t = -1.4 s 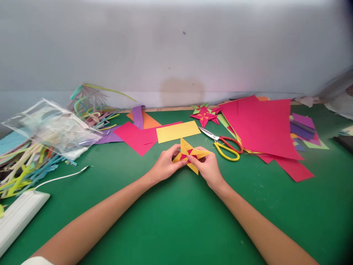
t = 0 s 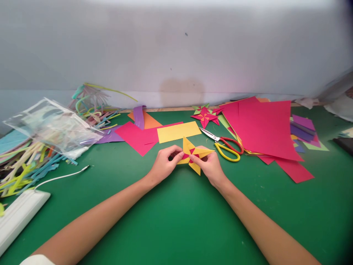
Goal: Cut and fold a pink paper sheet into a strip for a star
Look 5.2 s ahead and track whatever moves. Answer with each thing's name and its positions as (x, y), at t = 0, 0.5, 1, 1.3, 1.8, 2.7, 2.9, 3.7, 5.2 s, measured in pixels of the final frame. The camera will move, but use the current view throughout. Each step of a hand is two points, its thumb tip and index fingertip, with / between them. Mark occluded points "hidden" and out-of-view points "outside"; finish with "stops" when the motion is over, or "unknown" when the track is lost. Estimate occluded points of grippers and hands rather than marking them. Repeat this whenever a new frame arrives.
yellow paper star with red center: (190, 155) (191, 155) (195, 150) (195, 150) (193, 152) (197, 148) (197, 148) (196, 151) (188, 156)
right hand: (190, 155)/(191, 155) (190, 155)/(191, 155) (195, 150)/(196, 149) (195, 150)/(196, 150) (193, 152)/(194, 151) (197, 148)/(197, 146) (197, 148)/(197, 145) (197, 150)/(195, 146) (190, 156)/(187, 152)

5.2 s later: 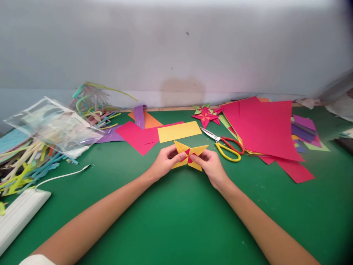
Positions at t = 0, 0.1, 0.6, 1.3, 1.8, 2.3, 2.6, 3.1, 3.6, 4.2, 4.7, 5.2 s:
yellow paper star with red center: (189, 155) (187, 156) (189, 155) (191, 151) (188, 153) (188, 154) (188, 154) (189, 151) (187, 156) (186, 156) (206, 125) (208, 125)
left hand: (187, 155)/(189, 151) (186, 152)/(187, 152) (188, 159)/(189, 152) (175, 142)/(175, 133) (188, 158)/(188, 150) (186, 153)/(184, 150) (187, 156)/(186, 151) (187, 158)/(188, 149) (180, 153)/(184, 157) (184, 154)/(185, 154) (176, 144)/(178, 146) (177, 145)/(179, 149)
right hand: (190, 156)/(188, 152) (189, 156)/(187, 153) (190, 155)/(189, 152) (193, 152)/(192, 146) (185, 161)/(186, 156) (185, 159)/(186, 160) (186, 159)/(185, 158) (189, 156)/(187, 153) (195, 150)/(186, 151) (189, 158)/(186, 157) (206, 135)/(205, 136) (208, 136)/(210, 135)

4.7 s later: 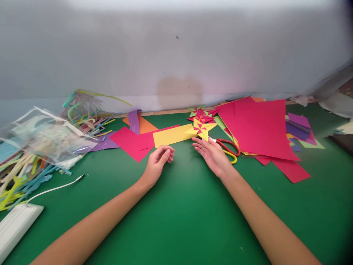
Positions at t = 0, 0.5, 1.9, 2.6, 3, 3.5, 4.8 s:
yellow paper star with red center: (200, 129) (202, 129) (202, 109) (202, 116) stops
large pink paper sheet: (260, 129) (260, 129) (260, 129) (260, 129) (260, 129) (261, 128) (202, 155)
left hand: (171, 150)/(174, 151) (172, 150)/(175, 154) (176, 152)/(178, 157) (176, 153)/(178, 157) (176, 154)/(177, 157) (176, 154)/(177, 158) (178, 155)/(178, 140)
right hand: (201, 139)/(201, 140) (204, 139)/(206, 138) (202, 119)/(206, 120) (208, 150)/(205, 149) (220, 153)/(216, 150) (238, 149)/(246, 134) (195, 186)/(187, 188)

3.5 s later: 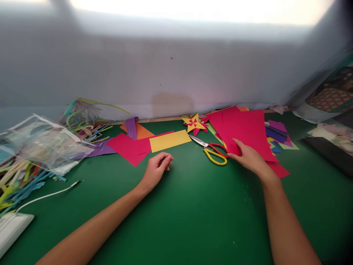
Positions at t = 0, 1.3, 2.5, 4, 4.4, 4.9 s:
large pink paper sheet: (245, 133) (194, 155) (186, 141) (199, 159) (193, 171) (192, 172)
left hand: (171, 157)/(173, 161) (173, 158)/(174, 145) (167, 156)/(164, 144) (172, 168)/(179, 165) (186, 150)/(187, 155) (179, 151)/(196, 132)
right hand: (228, 153)/(234, 139) (189, 185)/(182, 187) (215, 144)/(213, 142) (219, 143)/(218, 142) (208, 150)/(205, 148) (191, 153)/(189, 125)

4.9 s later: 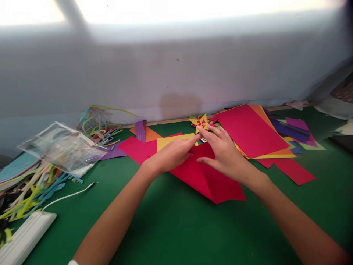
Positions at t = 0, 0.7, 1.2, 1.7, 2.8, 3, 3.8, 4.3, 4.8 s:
large pink paper sheet: (203, 175) (197, 168) (197, 166) (199, 168) (200, 171) (199, 173) (197, 171) (198, 172) (199, 175)
left hand: (187, 153)/(205, 133) (182, 149)/(185, 150) (178, 143)/(173, 152) (181, 154)/(178, 155) (181, 153)/(184, 149) (179, 152)/(184, 145) (179, 154)/(190, 146) (180, 154)/(191, 146) (180, 154)/(192, 149)
right hand: (200, 155)/(198, 127) (199, 144)/(187, 123) (202, 143)/(191, 127) (199, 144)/(198, 142) (196, 142)/(195, 148) (195, 143)/(194, 148) (196, 146)/(197, 152) stops

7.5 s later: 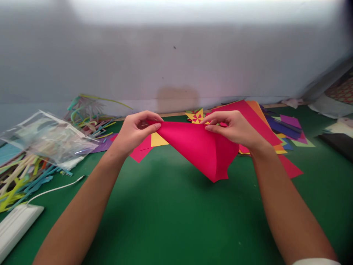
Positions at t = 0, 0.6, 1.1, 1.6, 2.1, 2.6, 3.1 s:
right hand: (207, 127)/(202, 125) (209, 125)/(204, 123) (209, 124)/(203, 122) (208, 123)/(203, 117) (209, 124)/(204, 123) stops

